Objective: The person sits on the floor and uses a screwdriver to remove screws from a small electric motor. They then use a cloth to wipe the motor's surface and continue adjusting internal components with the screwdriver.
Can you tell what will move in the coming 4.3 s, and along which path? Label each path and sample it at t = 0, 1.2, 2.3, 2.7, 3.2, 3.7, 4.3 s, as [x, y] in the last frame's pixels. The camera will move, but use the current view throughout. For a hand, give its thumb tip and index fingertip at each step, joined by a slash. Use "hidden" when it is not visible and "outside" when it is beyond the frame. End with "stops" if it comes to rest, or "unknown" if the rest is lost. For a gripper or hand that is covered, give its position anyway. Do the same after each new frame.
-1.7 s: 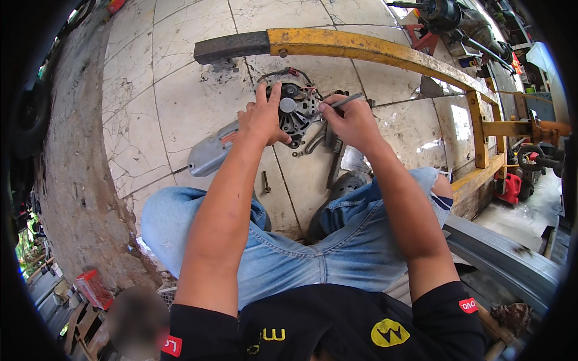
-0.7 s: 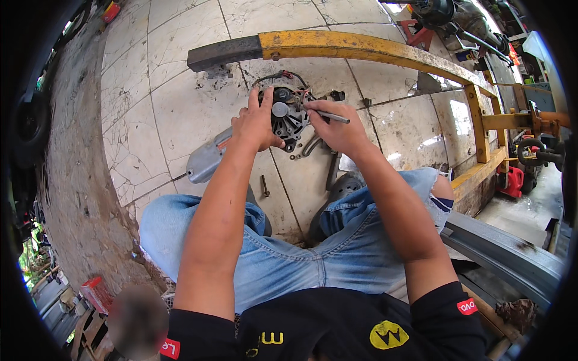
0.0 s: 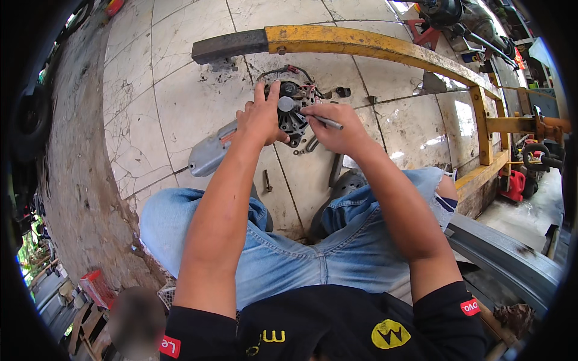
small brush-like tool with a slim gray handle: [321, 118] [334, 106] [351, 95] [360, 92] [360, 95] [349, 103] [351, 101]
left hand: [283, 143]/[274, 83] [284, 142]/[275, 83] [283, 143]/[274, 83] [282, 143]/[274, 83] [288, 137]/[253, 83] [277, 136]/[247, 97] [284, 134]/[248, 89]
right hand: [311, 114]/[305, 109] [318, 107]/[312, 101] [336, 97]/[332, 94] [341, 95]/[337, 93] [344, 97]/[341, 94] [331, 108]/[327, 105] [336, 103]/[331, 102]

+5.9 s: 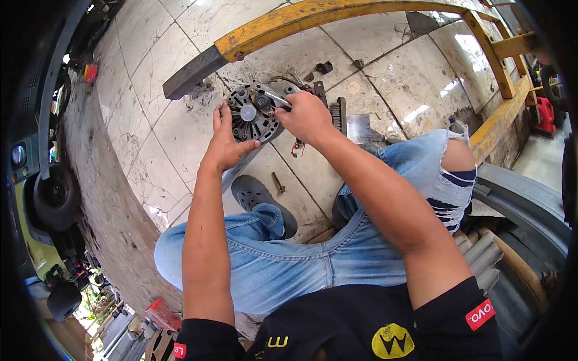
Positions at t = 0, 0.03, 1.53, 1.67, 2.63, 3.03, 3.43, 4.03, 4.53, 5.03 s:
small brush-like tool with a slim gray handle: [280, 100] [278, 98] [294, 95] [296, 86] [310, 133] [304, 144] [303, 144] [305, 146] [295, 148] [312, 84]
left hand: [257, 147]/[222, 101] [256, 147]/[221, 100] [259, 143]/[222, 99] [258, 143]/[222, 98] [267, 142]/[228, 98] [266, 141]/[229, 98] [265, 141]/[229, 96] [262, 143]/[229, 95] [257, 147]/[219, 106] [271, 137]/[221, 103]
right hand: [279, 111]/[286, 111] [278, 111]/[285, 111] [294, 102]/[296, 100] [295, 92]/[300, 93] [292, 132]/[290, 124] [290, 135]/[279, 128] [290, 136]/[281, 130] [288, 146]/[281, 138] [283, 151]/[279, 142] [291, 89]/[294, 88]

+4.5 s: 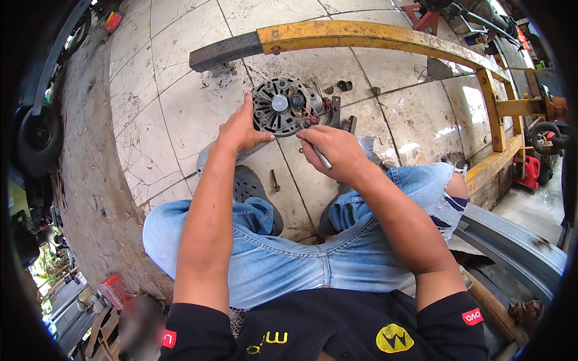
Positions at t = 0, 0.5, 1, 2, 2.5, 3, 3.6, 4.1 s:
round metal electric motor (alternator) with wires: [281, 106] [283, 105] [284, 107] [288, 105] [291, 103] [291, 104] [295, 103] [288, 104]
small brush-like tool with a slim gray handle: [316, 151] [345, 98] [348, 99] [303, 90] [302, 88] [302, 77] [313, 70] [330, 88]
left hand: [270, 142]/[243, 92] [287, 135]/[248, 90] [278, 137]/[252, 86] [281, 138]/[256, 87] [294, 138]/[257, 89] [295, 138]/[256, 92] [294, 134]/[265, 103] [287, 135]/[254, 98]
right hand: [305, 150]/[302, 141] [326, 96]/[326, 97] [325, 98]/[327, 104] [298, 109]/[311, 97] [305, 104]/[314, 96] [300, 84]/[307, 82] [292, 72]/[302, 78] [316, 86]/[318, 90]

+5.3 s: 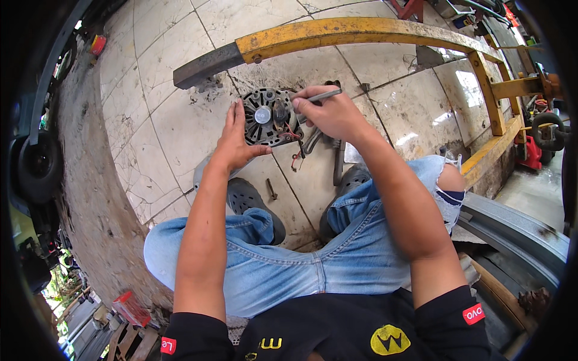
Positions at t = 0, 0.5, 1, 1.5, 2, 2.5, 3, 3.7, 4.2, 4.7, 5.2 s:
round metal electric motor (alternator) with wires: [268, 116] [268, 118] [274, 115] [274, 115] [275, 114] [271, 114] [269, 114] [267, 116] [267, 117] [254, 128] [247, 133]
small brush-like tool with a slim gray handle: [317, 97] [324, 93] [328, 91] [330, 93] [333, 98] [320, 112] [327, 115] [322, 102] [316, 130] [302, 136] [291, 133]
left hand: [270, 154]/[236, 100] [270, 152]/[237, 102] [278, 151]/[254, 100] [272, 151]/[250, 98] [278, 145]/[240, 100] [283, 146]/[235, 100] [281, 148]/[233, 101] [277, 118]/[233, 96] [270, 113]/[228, 99] [244, 123]/[218, 112] [227, 130]/[221, 120]
right hand: [302, 96]/[301, 94] [305, 93]/[307, 102] [313, 88]/[318, 103] [317, 89]/[321, 97] [320, 97]/[317, 95] [310, 111]/[307, 106] [311, 115]/[307, 111] [315, 108]/[313, 110] [303, 125]/[301, 136] [283, 129]/[287, 139] [271, 138]/[284, 139]

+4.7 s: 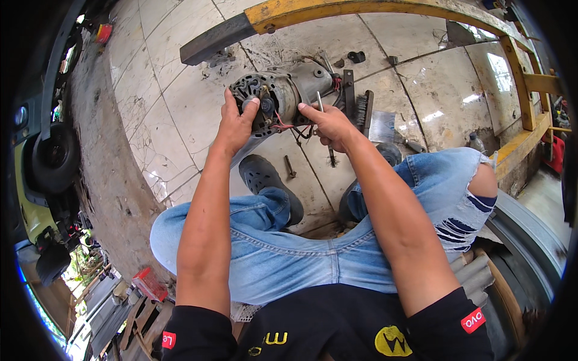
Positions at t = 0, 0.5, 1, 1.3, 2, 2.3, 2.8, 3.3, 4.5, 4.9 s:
round metal electric motor (alternator) with wires: [269, 103] [262, 108] [262, 107] [261, 108] stops
small brush-like tool with a slim gray handle: [322, 112] [310, 108] [309, 109] [307, 108] [308, 118] [306, 120] [303, 121] [303, 120] [307, 115] [308, 112]
left hand: [257, 98]/[230, 87] [239, 106]/[234, 95] [248, 117]/[240, 116] [250, 124]/[237, 120] [248, 133]/[239, 126] [246, 135]/[237, 128] [242, 135]/[234, 128] [244, 134]/[234, 128] [231, 113]/[236, 121] [230, 111]/[229, 116]
right hand: [300, 104]/[306, 114] [287, 114]/[303, 114] [286, 115]/[297, 116] [285, 120]/[298, 119] [286, 130]/[301, 124] [286, 132]/[300, 125] [286, 132]/[299, 126] [286, 132]/[298, 125] [294, 117]/[308, 110] [293, 114]/[300, 114]

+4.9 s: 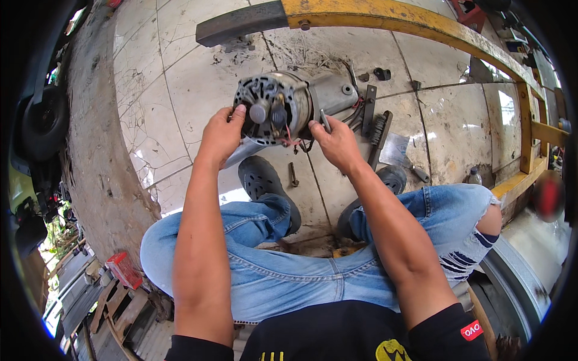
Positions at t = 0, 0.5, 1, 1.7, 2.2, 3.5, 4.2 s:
round metal electric motor (alternator) with wires: [273, 108] [293, 93] [293, 89] [313, 91] [334, 99] [321, 99] [323, 94]
small brush-like tool with a slim gray handle: [326, 123] [347, 115] [346, 108] [355, 114] hidden [401, 113] [402, 117]
left hand: [243, 107]/[239, 111] [265, 100]/[256, 103] [274, 94]/[258, 103] [295, 94]/[274, 91] [322, 106]/[283, 98] [305, 99]/[287, 81] [305, 93]/[286, 75]
right hand: [312, 123]/[316, 123] [335, 108]/[331, 125] [337, 101]/[338, 114] [351, 100]/[344, 113] [366, 101]/[355, 106] [382, 113]/[378, 104] [390, 112]/[387, 104]

